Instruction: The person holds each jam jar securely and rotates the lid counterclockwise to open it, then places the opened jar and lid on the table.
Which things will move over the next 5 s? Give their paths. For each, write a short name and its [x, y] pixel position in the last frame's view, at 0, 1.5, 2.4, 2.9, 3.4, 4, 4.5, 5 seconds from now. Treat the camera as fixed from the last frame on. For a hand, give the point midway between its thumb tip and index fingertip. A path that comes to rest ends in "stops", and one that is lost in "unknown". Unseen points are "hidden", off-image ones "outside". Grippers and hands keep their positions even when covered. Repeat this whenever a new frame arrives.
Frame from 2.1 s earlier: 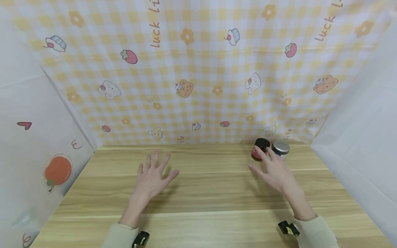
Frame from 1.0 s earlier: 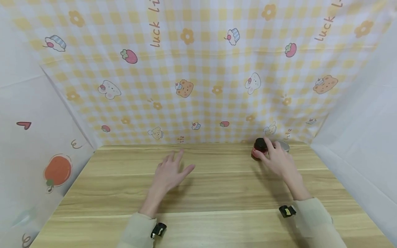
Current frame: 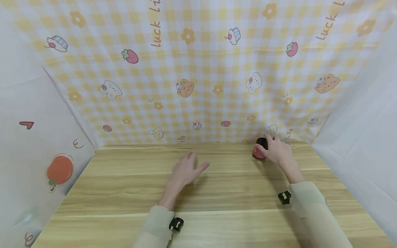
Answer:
red jam jar: [259, 151] [253, 157] [242, 162] [240, 162] [239, 163] [238, 159] [236, 158] [231, 158]
black jar lid with white inside: [263, 143] [256, 148] [245, 153] [242, 155] [241, 155] [241, 151] [240, 150] [235, 150]
left hand: [201, 155] [225, 155] [238, 161] [243, 164] [242, 166] [242, 161] [241, 159] [236, 161]
right hand: [259, 139] [253, 148] [242, 154] [239, 156] [238, 157] [237, 151] [235, 150] [230, 150]

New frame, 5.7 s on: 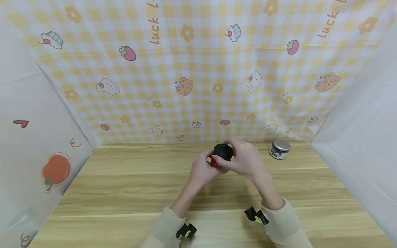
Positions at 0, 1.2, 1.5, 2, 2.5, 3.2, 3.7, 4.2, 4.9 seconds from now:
red jam jar: [219, 160] [210, 166] [208, 167] [209, 171] [210, 177] [209, 191] [208, 193] [208, 173] [207, 164]
black jar lid with white inside: [223, 152] [214, 158] [213, 159] [213, 164] [214, 168] [212, 176] [211, 179] [210, 162] [217, 155]
left hand: [223, 163] [214, 169] [213, 171] [213, 178] [212, 185] [208, 197] [209, 199] [212, 179] [214, 165]
right hand: [217, 152] [207, 159] [205, 159] [207, 165] [207, 169] [205, 179] [205, 181] [209, 162] [210, 156]

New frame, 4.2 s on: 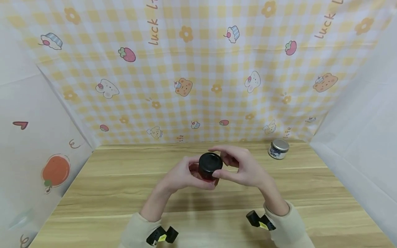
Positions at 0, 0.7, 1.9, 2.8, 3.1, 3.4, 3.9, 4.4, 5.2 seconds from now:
red jam jar: [208, 174] [207, 165] [209, 168] [212, 181] [212, 186] [210, 182] [207, 176] [197, 161] [186, 152]
black jar lid with white inside: [210, 163] [216, 155] [218, 161] [219, 170] [220, 172] [221, 169] [222, 161] [223, 152] [214, 150]
left hand: [211, 180] [214, 165] [216, 174] [215, 190] [215, 193] [214, 191] [212, 185] [202, 169] [190, 158]
right hand: [209, 163] [210, 156] [212, 162] [212, 172] [214, 174] [215, 169] [218, 161] [220, 154] [212, 151]

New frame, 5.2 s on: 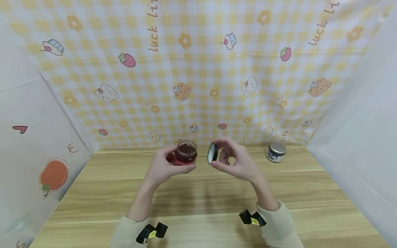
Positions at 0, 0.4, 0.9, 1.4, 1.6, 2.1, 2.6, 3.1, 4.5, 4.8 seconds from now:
red jam jar: [185, 155] [177, 151] [170, 148] [164, 146] [161, 146] [158, 147] [154, 149] [151, 153] [145, 161] [144, 163]
black jar lid with white inside: [213, 153] [206, 153] [199, 150] [196, 148] [194, 150] [186, 154] [177, 159] [172, 168] [163, 173] [162, 172]
left hand: [189, 161] [181, 158] [173, 154] [167, 151] [164, 150] [161, 150] [157, 151] [153, 153] [146, 162] [145, 164]
right hand: [210, 154] [204, 153] [197, 151] [193, 150] [190, 151] [183, 155] [174, 161] [169, 169] [160, 174] [158, 174]

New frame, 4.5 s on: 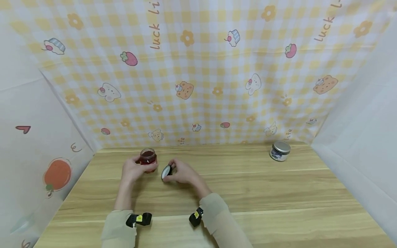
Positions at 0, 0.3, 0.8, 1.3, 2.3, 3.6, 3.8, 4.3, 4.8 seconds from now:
red jam jar: [148, 160] [146, 162] [144, 163] [143, 163] [139, 161] [134, 157] stops
black jar lid with white inside: [166, 172] [165, 172] [162, 174] [159, 174] [156, 169] [153, 164] stops
left hand: [149, 162] [148, 164] [146, 166] [144, 167] [138, 164] [135, 162] stops
right hand: [163, 173] [161, 174] [159, 176] [156, 176] [153, 172] [150, 167] [149, 167] [149, 166] [149, 163]

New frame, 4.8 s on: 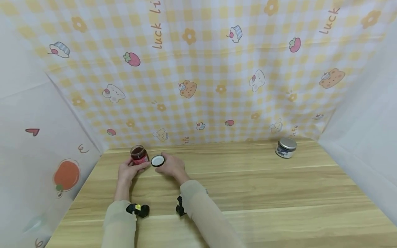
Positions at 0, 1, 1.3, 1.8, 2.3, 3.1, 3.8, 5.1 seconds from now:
left hand: [140, 160] [137, 158] [137, 156] [131, 150] [129, 148] [135, 143] [155, 145] [185, 147]
right hand: [155, 162] [157, 162] [158, 160] [159, 160] [161, 156] [177, 152] [189, 152] [214, 146]

